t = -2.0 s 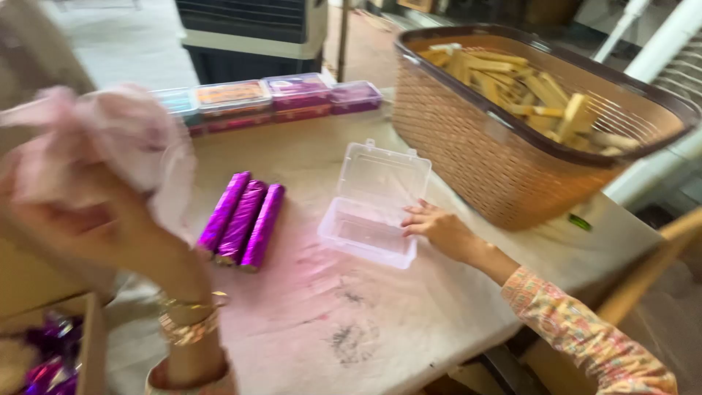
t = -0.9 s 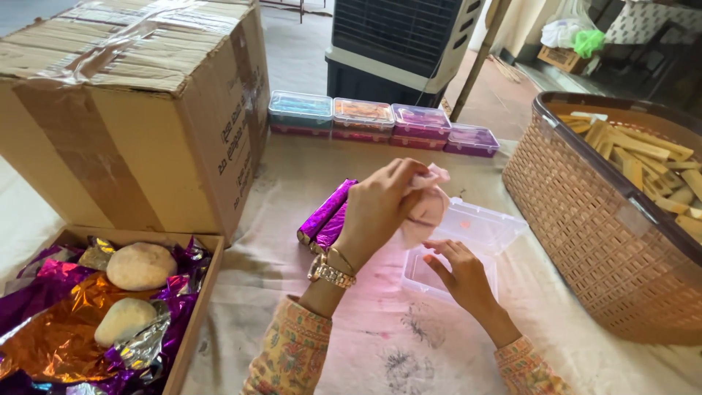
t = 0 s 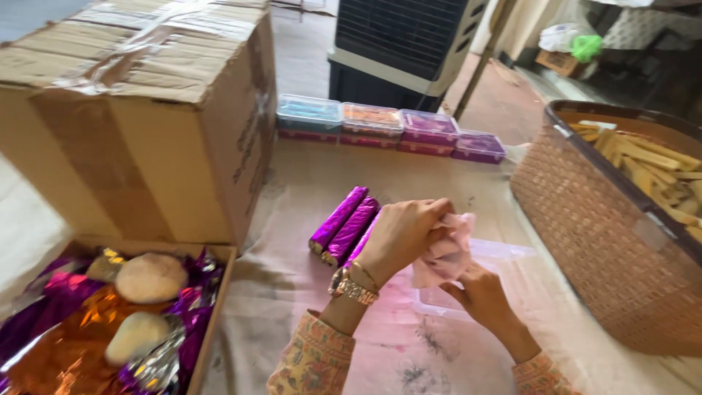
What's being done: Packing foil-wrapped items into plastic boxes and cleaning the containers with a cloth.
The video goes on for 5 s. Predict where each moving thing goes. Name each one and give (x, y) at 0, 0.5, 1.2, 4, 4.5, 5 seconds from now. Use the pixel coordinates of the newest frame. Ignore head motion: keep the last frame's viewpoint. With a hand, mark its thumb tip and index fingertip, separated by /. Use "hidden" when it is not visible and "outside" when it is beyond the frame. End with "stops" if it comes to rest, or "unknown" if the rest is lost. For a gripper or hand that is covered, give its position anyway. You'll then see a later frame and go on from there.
pink cloth: (446, 250) (439, 236) (464, 253) (447, 255) stops
empty clear plastic box with hinged lid: (466, 276) (482, 258) stops
left hand: (452, 227)/(447, 217) (451, 215)/(445, 204) (470, 233)/(467, 218) unknown
right hand: (442, 285)/(442, 268) (464, 247)/(455, 254) (466, 251)/(462, 231) (455, 254)/(460, 252) (463, 257)/(456, 232) (459, 254)/(458, 243)

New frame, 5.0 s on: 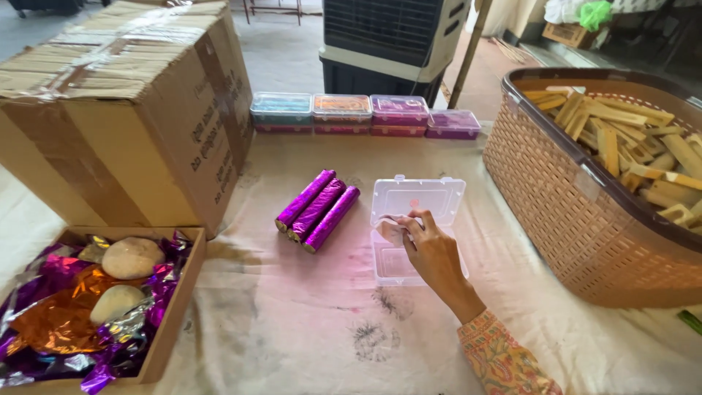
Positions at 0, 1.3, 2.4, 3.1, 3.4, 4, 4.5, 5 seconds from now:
pink cloth: (392, 230) (384, 241) (380, 252) (378, 252) (415, 245) (402, 248) (401, 240) (373, 255)
empty clear plastic box with hinged lid: (418, 228) (390, 209) (398, 212) (399, 215) (400, 218) (401, 226) (398, 229) (402, 238)
left hand: outside (384, 274)/(376, 260) (377, 273)/(371, 235) (375, 270)/(360, 229) (375, 271)/(359, 231) (377, 274)/(365, 231) (377, 274)/(354, 220) (377, 275)/(359, 223)
right hand: (404, 232)/(402, 222) (399, 238)/(387, 233) (383, 258)/(376, 254) (384, 243)/(379, 243) (414, 238)/(415, 241) (414, 255)/(408, 257) (404, 246)/(398, 240) (372, 260)/(366, 258)

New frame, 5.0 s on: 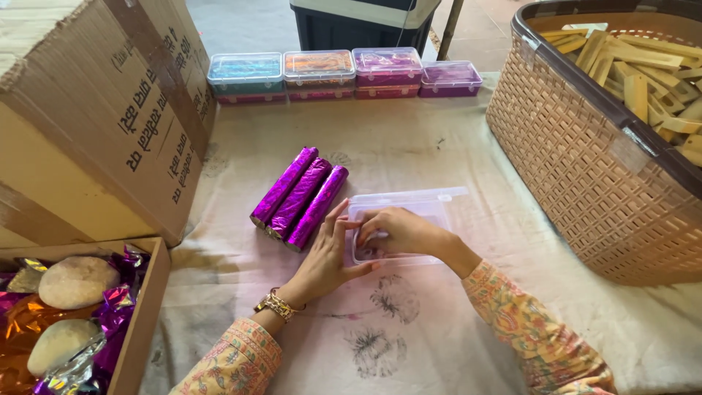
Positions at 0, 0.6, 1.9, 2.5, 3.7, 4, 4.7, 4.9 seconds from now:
pink cloth: (371, 244) (373, 234) (421, 225) (367, 236) (369, 233) (408, 236) (419, 238) (378, 242)
left hand: (376, 267)/(351, 208) (373, 255)/(355, 211) (373, 255)/(344, 196) stops
right hand: (370, 249)/(363, 248) (378, 231)/(362, 226) (421, 221)/(418, 218) (369, 238)/(359, 235) (372, 236)/(364, 230) (405, 226)/(403, 221) (439, 237)/(428, 243) (397, 250)/(381, 249)

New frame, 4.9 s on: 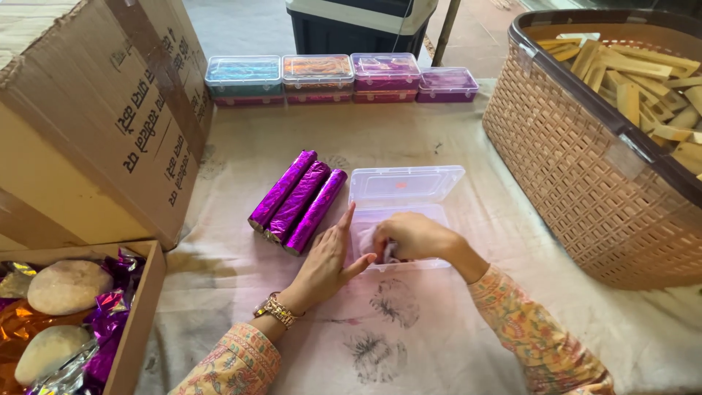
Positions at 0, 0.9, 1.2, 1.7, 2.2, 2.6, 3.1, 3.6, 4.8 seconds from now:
pink cloth: (377, 246) (374, 248) (405, 241) (368, 241) (412, 229) (368, 252) (400, 228) (391, 246) (411, 236)
right hand: (396, 254)/(381, 253) (374, 245)/(367, 246) (430, 246)/(411, 251) (369, 239)/(361, 236) (422, 234)/(413, 236) (371, 260)/(360, 256) (406, 240)/(396, 225) (408, 255)/(399, 250) (424, 246)/(412, 237)

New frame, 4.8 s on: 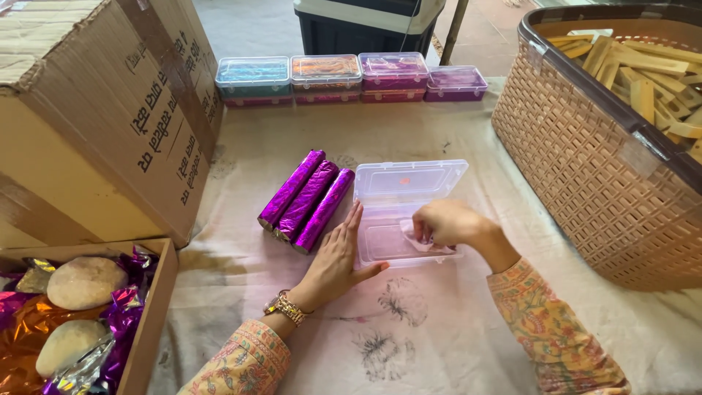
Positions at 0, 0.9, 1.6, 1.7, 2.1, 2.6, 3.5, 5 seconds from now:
pink cloth: (418, 236) (414, 220) (372, 239) (373, 225) (417, 226) (377, 241) (519, 191) (525, 202)
left hand: (387, 268)/(356, 203) (387, 266)/(356, 204) (386, 267)/(356, 203) (386, 267)/(357, 203) (387, 267)/(356, 204) (387, 268)/(357, 203) (386, 266)/(356, 203) (310, 160)/(303, 153)
right hand: (431, 246)/(419, 237) (420, 220)/(427, 222) (375, 237)/(367, 236) (381, 230)/(371, 226) (417, 226)/(424, 224) (379, 249)/(370, 242) (522, 188)/(510, 162) (386, 237)/(390, 197)

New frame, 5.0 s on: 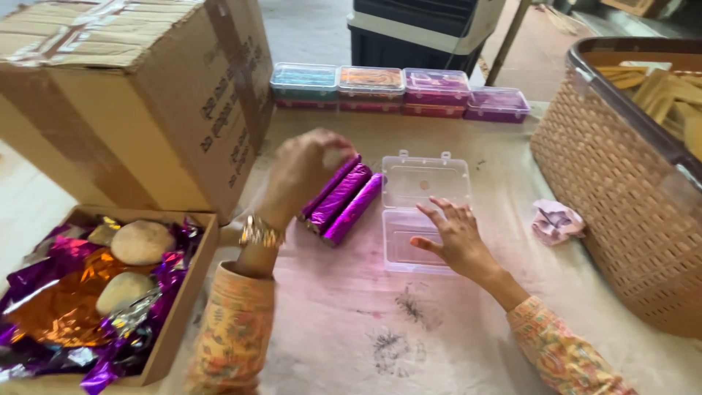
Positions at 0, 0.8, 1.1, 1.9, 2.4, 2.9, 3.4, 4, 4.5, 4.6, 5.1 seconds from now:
purple foil-wrapped roll: (331, 187) (333, 185) (331, 181) (322, 178) (309, 172) (306, 170) (326, 149) (400, 193) (409, 222) stops
left hand: (351, 157)/(345, 151) (337, 190)/(327, 167) (328, 187)/(321, 165) (325, 186)/(316, 170) (305, 166)/(308, 165) (312, 175)/(303, 169) (319, 149)/(317, 143) (390, 183)/(392, 175) (405, 208)/(401, 215) (411, 206)/(399, 214) (410, 220)/(405, 217)
right hand: (413, 242)/(421, 204) (418, 245)/(424, 208) (418, 244)/(424, 207) (418, 244)/(424, 206) (419, 244)/(424, 207) (419, 243)/(424, 206) (420, 243)/(424, 206) (434, 225)/(470, 176) (444, 217)/(444, 206) (446, 216)/(444, 207) (467, 201)/(460, 186)

